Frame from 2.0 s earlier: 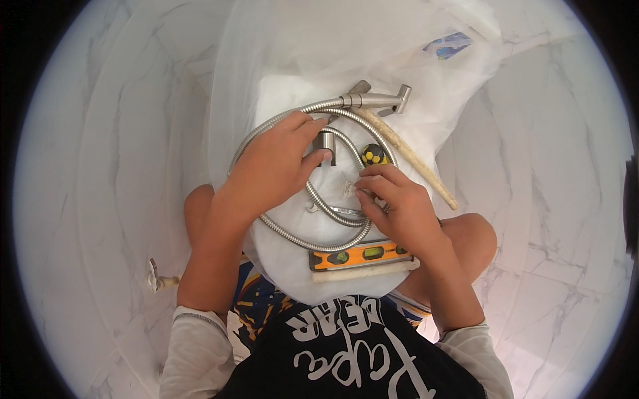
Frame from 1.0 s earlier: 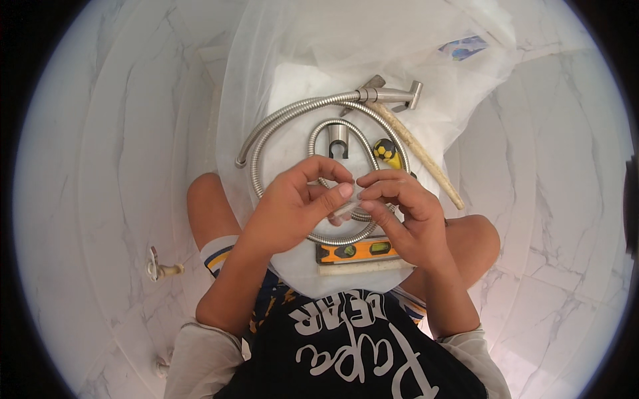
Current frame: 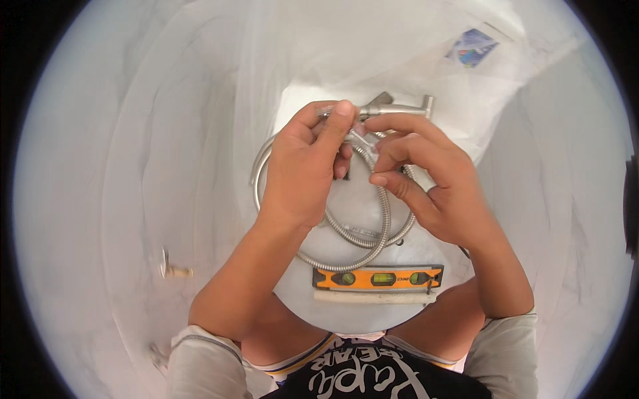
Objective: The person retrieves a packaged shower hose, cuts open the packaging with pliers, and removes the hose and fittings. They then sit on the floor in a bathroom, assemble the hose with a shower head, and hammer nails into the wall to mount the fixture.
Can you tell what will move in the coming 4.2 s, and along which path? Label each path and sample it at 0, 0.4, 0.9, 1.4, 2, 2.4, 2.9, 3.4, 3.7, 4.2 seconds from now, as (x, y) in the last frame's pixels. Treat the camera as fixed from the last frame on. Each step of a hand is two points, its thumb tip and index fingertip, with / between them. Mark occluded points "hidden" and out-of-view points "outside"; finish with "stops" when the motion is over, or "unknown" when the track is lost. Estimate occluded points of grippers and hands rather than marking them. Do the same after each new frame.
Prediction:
small clear plastic bag of fasteners: (359, 140) (377, 171) (405, 197) (399, 186) (399, 191) (401, 190) (398, 174) hidden hidden hidden
small metal screws: hidden hidden hidden hidden hidden (409, 197) (448, 191) (455, 168) (407, 179) (316, 202)
left hand: (347, 108)/(357, 118) (361, 147)/(371, 151) (409, 206)/(402, 177) (391, 191)/(384, 180) (392, 194)/(383, 181) (389, 195)/(382, 183) (376, 186)/(362, 166) (365, 178)/(408, 196) (364, 191)/(404, 194) (330, 171)/(348, 166)
right hand: (381, 180)/(391, 171) (451, 219)/(456, 207) (461, 187)/(452, 166) (423, 195)/(415, 176) (410, 199)/(395, 171) (417, 165)/(390, 189) (433, 161)/(414, 176) (450, 160)/(418, 154) (396, 225)/(375, 193) (430, 165)/(416, 178)

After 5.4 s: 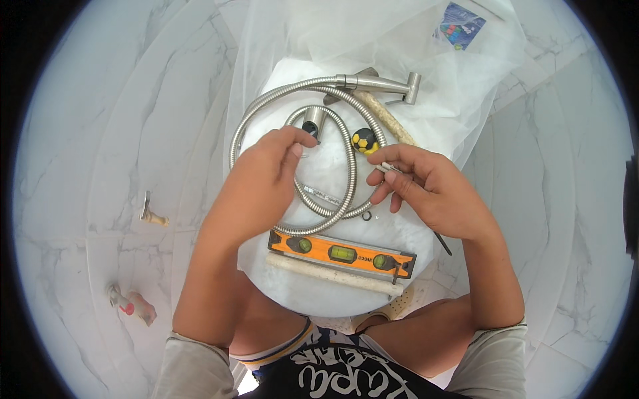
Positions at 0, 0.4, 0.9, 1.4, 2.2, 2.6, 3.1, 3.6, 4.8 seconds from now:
white plastic wall plug: (389, 167) (386, 149) (404, 107) (423, 61) outside outside outside hidden hidden
white plastic wall plug: (382, 170) (371, 151) (354, 125) (395, 54) outside outside outside outside (244, 13)
left hand: (303, 147)/(310, 140) (335, 136)/(347, 166) (343, 120)/(345, 120) (395, 45)/(393, 49) outside outside outside outside (243, 14)/(246, 8)
right hand: (388, 174)/(370, 163) (381, 156)/(368, 149) (366, 133)/(370, 130) (426, 71)/(412, 58) outside outside outside outside (423, 139)/(434, 137)

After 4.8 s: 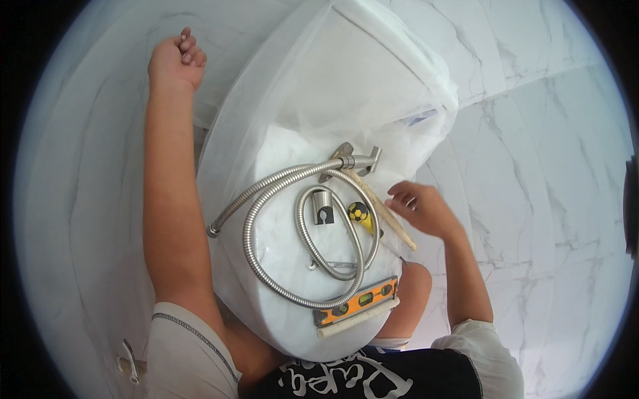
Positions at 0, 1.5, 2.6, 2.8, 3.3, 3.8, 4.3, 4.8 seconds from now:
wooden-handled hammer: (376, 202) (489, 38) outside outside outside outside outside outside
metal hose with spray head: (312, 229) (310, 213) (304, 216) stops
white plastic wall plug: (184, 38) hidden hidden hidden hidden hidden (361, 80) (354, 75)
left hand: (182, 40)/(189, 31) (344, 134)/(338, 143) (366, 108)/(362, 114) (368, 107)/(361, 113) (371, 65)/(359, 85) (358, 67)/(357, 84) (362, 72)/(362, 78) (356, 59)/(354, 70)
right hand: (389, 203)/(391, 198) (517, 68)/(509, 62) outside outside outside outside outside outside

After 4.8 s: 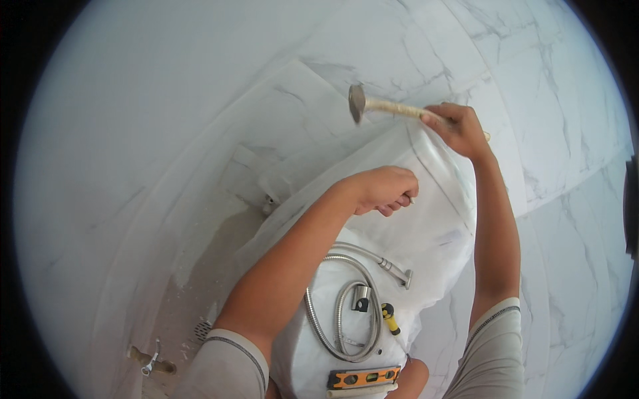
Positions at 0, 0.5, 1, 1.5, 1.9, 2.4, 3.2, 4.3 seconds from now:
wooden-handled hammer: (409, 112) (409, 104) (424, 105) (422, 110) (421, 109) (440, 154) (397, 299) (376, 285)
white plastic wall plug: (410, 202) (408, 202) (406, 202) (386, 186) (348, 140) (341, 122) (341, 115) (361, 90)
left hand: (414, 191)/(411, 199) (412, 192)/(410, 199) (404, 193)/(404, 198) (381, 176)/(381, 177) (342, 134)/(344, 136) (334, 122)/(335, 123) (332, 109)/(338, 119) (332, 112)/(341, 121)
right hand: (420, 116)/(425, 114) (418, 111)/(425, 109) (431, 113)/(435, 112) (430, 115)/(434, 113) (424, 113)/(431, 111) (454, 159)/(455, 154) (405, 312)/(407, 309) (360, 96)/(362, 97)

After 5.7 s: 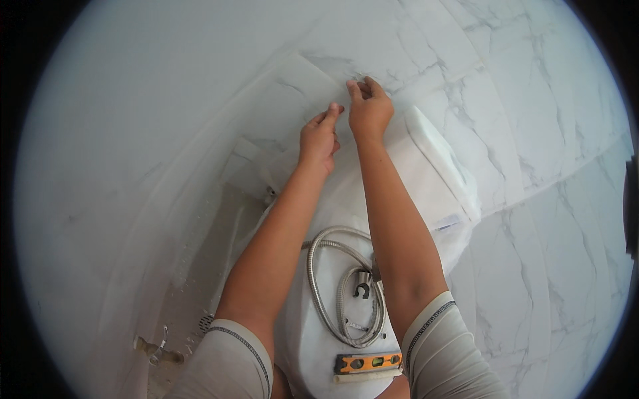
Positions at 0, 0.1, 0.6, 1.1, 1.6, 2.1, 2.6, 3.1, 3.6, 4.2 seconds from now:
wooden-handled hammer: (376, 270) (376, 270) (398, 290) (463, 228) (431, 98) (410, 99) (408, 97) (405, 94) (400, 96) (406, 91)
left hand: (335, 102)/(344, 110) (334, 102)/(344, 111) (318, 105)/(327, 109) (331, 111)/(340, 117) (390, 138)/(372, 141) stops
right hand: (350, 81)/(364, 79) (351, 86)/(367, 80) (399, 296)/(406, 290) (467, 239)/(468, 223) (435, 104)/(438, 99) (411, 105)/(416, 98) (405, 100)/(412, 95) (403, 100)/(411, 96) (396, 101)/(406, 96) (403, 98)/(411, 95)

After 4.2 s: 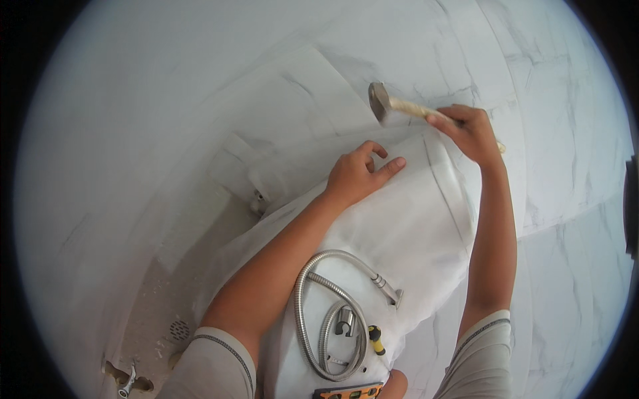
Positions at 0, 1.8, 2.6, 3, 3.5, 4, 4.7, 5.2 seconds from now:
wooden-handled hammer: (429, 115) (427, 126) (425, 123) (427, 126) (424, 124) (429, 116) (434, 114) (512, 240)
left hand: (404, 164)/(380, 162) (398, 166)/(375, 165) (397, 163)/(374, 161) (397, 164)/(374, 162) (396, 163)/(373, 162) (396, 162)/(374, 161) (342, 158)/(348, 162) (301, 121)/(306, 132)
right hand: (425, 122)/(432, 118) (420, 130)/(432, 124) (425, 124)/(433, 121) (428, 135)/(434, 128) (419, 125)/(426, 122) (418, 117)/(433, 123) (419, 115)/(436, 121) (511, 246)/(496, 244)

